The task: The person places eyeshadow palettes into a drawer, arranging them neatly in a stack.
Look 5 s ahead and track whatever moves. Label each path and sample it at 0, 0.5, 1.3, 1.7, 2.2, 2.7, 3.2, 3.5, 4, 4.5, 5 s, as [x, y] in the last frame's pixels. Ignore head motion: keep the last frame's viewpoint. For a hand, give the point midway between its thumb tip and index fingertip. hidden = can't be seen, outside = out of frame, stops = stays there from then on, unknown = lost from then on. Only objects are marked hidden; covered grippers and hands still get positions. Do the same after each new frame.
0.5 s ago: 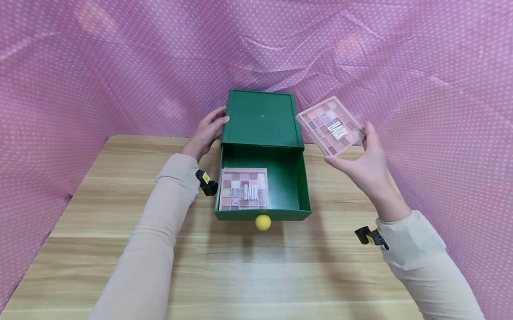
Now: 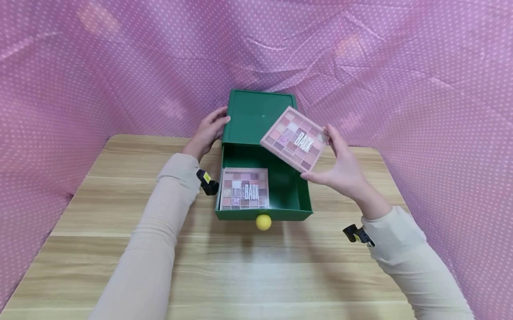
pink eyeshadow palette: [296, 140] [271, 158] [250, 176] [246, 181] [245, 185] stops
right hand: [310, 150] [287, 164] [265, 175] [260, 179] [258, 184] [257, 178] [262, 178] [263, 194] [256, 236] [242, 251] [242, 246]

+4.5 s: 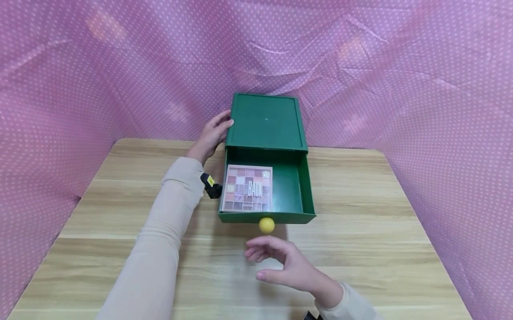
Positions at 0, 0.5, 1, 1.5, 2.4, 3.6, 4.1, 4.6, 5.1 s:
pink eyeshadow palette: [248, 188] [248, 188] [248, 188] [248, 188] [250, 172] [249, 153] hidden hidden hidden
green drawer with yellow knob: [267, 188] [267, 188] [267, 188] [267, 188] [269, 179] [266, 164] [267, 161] stops
right hand: [248, 256] [248, 251] [251, 239] [254, 230] [258, 205] [255, 177] [255, 170] stops

